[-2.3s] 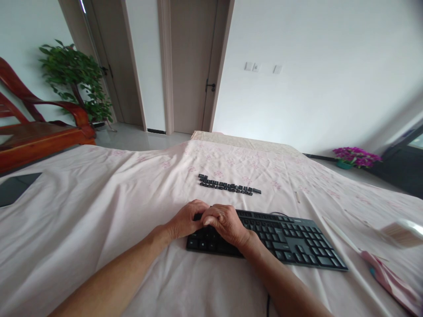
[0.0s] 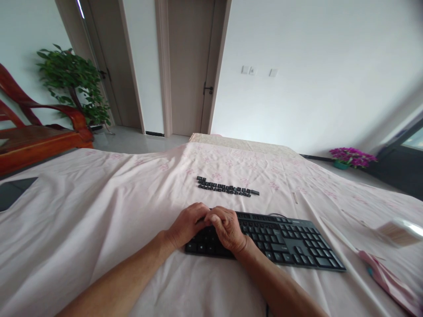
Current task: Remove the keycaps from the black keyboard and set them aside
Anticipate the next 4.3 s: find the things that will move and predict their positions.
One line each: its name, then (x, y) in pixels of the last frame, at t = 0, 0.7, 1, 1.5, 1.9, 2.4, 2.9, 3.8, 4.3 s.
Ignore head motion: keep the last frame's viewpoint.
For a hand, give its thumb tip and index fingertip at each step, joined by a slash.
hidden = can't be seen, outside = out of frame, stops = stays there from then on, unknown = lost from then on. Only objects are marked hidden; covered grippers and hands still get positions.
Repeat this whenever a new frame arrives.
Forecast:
wire keycap puller: hidden (238, 203) (240, 203) (233, 206) (228, 197) (220, 204) stops
left hand: (214, 221)/(210, 222) (213, 225)/(211, 224) (210, 216)/(209, 218) (209, 212)/(209, 205) (208, 211)/(207, 198) (207, 205)/(207, 201) (207, 202)/(206, 206) stops
right hand: (211, 215)/(206, 224) (226, 201)/(214, 213) (229, 199)/(215, 209) (223, 202)/(212, 200) (226, 194)/(219, 195) (212, 204)/(209, 203) (212, 204)/(206, 204) (214, 203)/(209, 199) (213, 206)/(207, 201)

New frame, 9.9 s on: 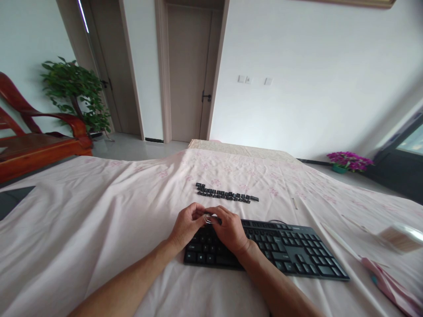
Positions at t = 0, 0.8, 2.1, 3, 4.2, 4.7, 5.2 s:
wire keycap puller: (213, 219) (214, 216) (218, 214) (224, 184) (222, 176) (226, 205) (222, 214)
black keycap: (206, 215) (207, 211) (208, 211) (215, 187) (206, 187) stops
left hand: (210, 217)/(206, 214) (207, 210)/(208, 214) (206, 209)/(206, 213) (196, 200)/(198, 203) (196, 201)/(199, 204) (203, 214)/(207, 215) (211, 223)/(210, 229)
right hand: (212, 218)/(205, 210) (212, 215)/(206, 209) (212, 213)/(209, 208) (218, 187)/(217, 186) (215, 174)/(209, 183) (218, 203)/(210, 208) (208, 221)/(210, 231)

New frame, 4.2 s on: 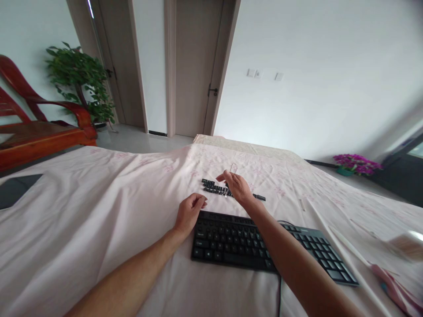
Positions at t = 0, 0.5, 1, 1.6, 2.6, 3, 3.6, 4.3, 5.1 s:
wire keycap puller: (232, 173) (237, 204) (232, 213) hidden hidden (241, 219) (256, 212) (245, 210) (245, 206)
left hand: (204, 198)/(207, 201) (211, 212)/(215, 213) (220, 221)/(218, 227) (225, 231)/(223, 232) (226, 224)/(224, 222) (225, 226)/(225, 226) (220, 224)/(223, 222) (218, 223)/(222, 215) (218, 223)/(222, 217)
right hand: (225, 172)/(217, 180) (229, 202)/(219, 206) (219, 220)/(219, 230) (219, 226)/(216, 235) (229, 226)/(217, 223) (239, 214)/(224, 214) (249, 208)/(232, 211) (237, 205)/(225, 204) (237, 204)/(227, 199)

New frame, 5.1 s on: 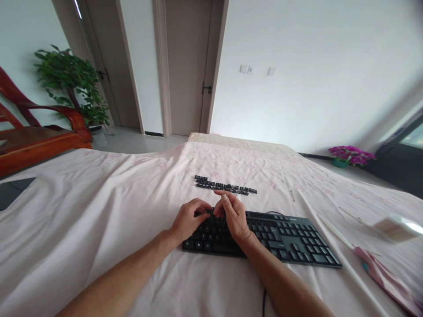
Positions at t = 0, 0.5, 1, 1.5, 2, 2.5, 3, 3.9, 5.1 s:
wire keycap puller: (231, 197) (231, 197) (228, 198) (226, 198) (228, 198) (226, 195) (224, 198) (225, 169) (223, 168)
black keycap: (210, 211) (210, 211) (211, 212) (209, 210) (210, 209) (206, 202) (207, 203) (213, 176) (209, 180)
left hand: (207, 215)/(211, 209) (208, 215)/(211, 210) (208, 214)/(211, 210) (210, 214)/(211, 209) (208, 211)/(210, 207) (205, 206)/(205, 200) (205, 205)/(205, 198) (203, 200)/(206, 199) (202, 200)/(207, 199)
right hand: (224, 195)/(215, 191) (223, 196)/(213, 194) (219, 197)/(210, 198) (213, 202)/(208, 205) (219, 198)/(211, 199) (217, 197)/(211, 197) (210, 200)/(209, 200) (216, 176)/(216, 177) (216, 165)/(212, 178)

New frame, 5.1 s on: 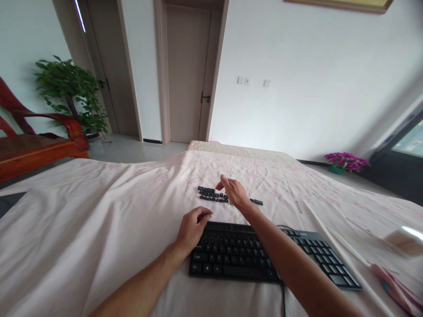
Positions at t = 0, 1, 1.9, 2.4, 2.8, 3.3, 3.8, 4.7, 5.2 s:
wire keycap puller: (229, 180) hidden (237, 224) (237, 224) (236, 224) (236, 224) hidden hidden hidden
left hand: (208, 216)/(213, 214) (214, 233)/(224, 231) (227, 242)/(224, 245) (235, 240)/(229, 247) (233, 241)/(229, 245) (229, 240)/(225, 244) (230, 236)/(225, 247) (229, 236)/(225, 243) (227, 235)/(228, 236)
right hand: (222, 177)/(217, 191) (235, 219)/(224, 233) (230, 232)/(225, 247) (238, 232)/(234, 248) (235, 231)/(232, 246) (229, 230)/(225, 245) (233, 233)/(229, 248) (237, 234)/(227, 244) (231, 237)/(224, 244)

